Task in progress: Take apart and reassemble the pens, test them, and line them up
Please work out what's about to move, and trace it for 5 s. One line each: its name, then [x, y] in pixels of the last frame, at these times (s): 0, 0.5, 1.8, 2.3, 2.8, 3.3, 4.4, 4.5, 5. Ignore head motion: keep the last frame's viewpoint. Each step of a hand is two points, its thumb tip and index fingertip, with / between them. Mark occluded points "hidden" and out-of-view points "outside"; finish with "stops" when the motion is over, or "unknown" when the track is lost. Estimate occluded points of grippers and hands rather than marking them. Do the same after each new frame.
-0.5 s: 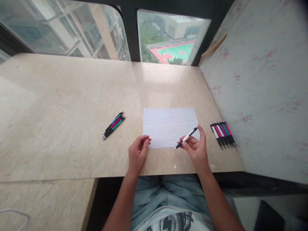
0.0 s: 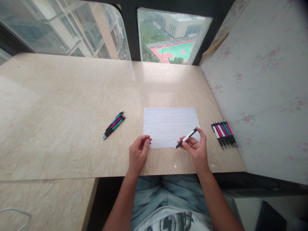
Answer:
white pen with black grip: [186, 139] [185, 138] [174, 126] [174, 127] [176, 127] [177, 126] [183, 133] [185, 134] [182, 136]
left hand: [149, 141]/[150, 138] [149, 141]/[151, 139] [160, 146]/[161, 138] [160, 146]/[160, 139] [160, 146]/[160, 138] [160, 146]/[161, 139] [159, 144]/[159, 138] [157, 143]/[158, 137] [156, 142]/[158, 138]
right hand: [184, 142]/[196, 129] [184, 142]/[194, 127] [164, 121]/[166, 128] [164, 122]/[165, 129] [166, 121]/[167, 128] [168, 121]/[168, 128] [178, 129]/[187, 120] [181, 130]/[190, 121] [182, 136]/[188, 123]

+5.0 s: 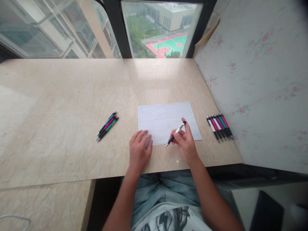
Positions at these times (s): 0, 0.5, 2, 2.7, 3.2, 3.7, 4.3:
white pen with black grip: [176, 133] [173, 133] [192, 130] [209, 129] [211, 128] stops
right hand: [175, 133]/[182, 119] [174, 133]/[182, 120] [192, 133]/[191, 131] [208, 133]/[209, 129] [214, 134]/[213, 131] stops

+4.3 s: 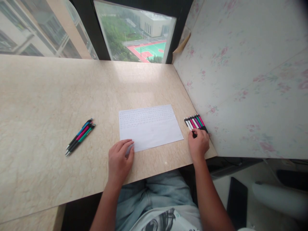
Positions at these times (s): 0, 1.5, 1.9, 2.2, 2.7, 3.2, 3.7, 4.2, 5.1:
green pen: [82, 139] [85, 141] [94, 146] [117, 146] [134, 144] [136, 147] stops
black rubber pen grip: hidden hidden hidden [129, 152] [145, 145] [148, 147] [145, 147] stops
left hand: [133, 148]/[134, 144] [90, 144]/[87, 138] [99, 147]/[98, 140] [118, 147]/[116, 138] [134, 145]/[132, 142] [137, 147]/[138, 146] [136, 147]/[135, 146] [134, 147]/[133, 145] [137, 148]/[134, 146]
right hand: [193, 132]/[192, 130] [149, 152]/[151, 161] [149, 152]/[152, 161] [149, 154]/[147, 155] [150, 145]/[150, 152] [154, 144]/[156, 155] [150, 148]/[150, 153] stops

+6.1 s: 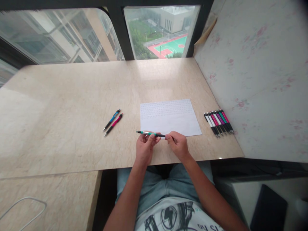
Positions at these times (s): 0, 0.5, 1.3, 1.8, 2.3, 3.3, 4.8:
silver cone pen tip: hidden hidden hidden hidden [170, 132] [159, 118] [158, 118]
black rubber pen grip: [162, 135] [162, 135] [163, 134] [162, 133] [160, 132] [157, 132] [159, 134]
right hand: [167, 135]/[167, 142] [166, 138]/[164, 139] [169, 134]/[167, 135] [169, 134]/[166, 133] [171, 133]/[170, 132] [162, 119]/[159, 116] [163, 135]/[161, 136]

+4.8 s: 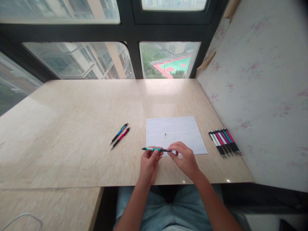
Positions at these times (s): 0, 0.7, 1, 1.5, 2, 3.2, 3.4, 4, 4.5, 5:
black rubber pen grip: [166, 150] [167, 150] [167, 149] [167, 150] [168, 150] [171, 134] [170, 134] [167, 135] stops
black inner pen tube: hidden hidden hidden hidden hidden [166, 149] [166, 149] [166, 149] [168, 150] [173, 148]
right hand: [170, 152]/[168, 152] [170, 149]/[168, 148] [171, 151]/[169, 150] [169, 151]/[167, 151] [170, 151]/[170, 151] [173, 136]/[171, 135] [171, 137]/[170, 135] [171, 145]/[169, 155] [172, 147]/[171, 156] [178, 149]/[177, 148]

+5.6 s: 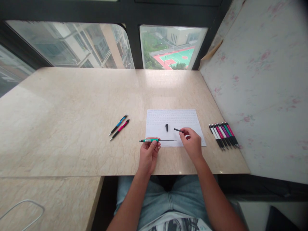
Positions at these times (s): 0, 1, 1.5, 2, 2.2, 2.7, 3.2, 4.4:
black inner pen tube: [178, 130] [170, 127] stops
small pen spring: hidden [168, 142] [176, 132] [172, 125] [172, 125] [172, 125] hidden hidden
thin ink refill: [167, 140] [166, 142] [165, 140] [166, 140] [166, 142] [179, 134] [174, 130] [173, 128]
right hand: [181, 132]/[180, 131] [171, 143]/[169, 144] [178, 132]/[177, 132] [177, 132]/[172, 134] [171, 144]/[170, 146] [185, 141]/[184, 143] [179, 134]/[178, 137] [175, 133]/[174, 140]

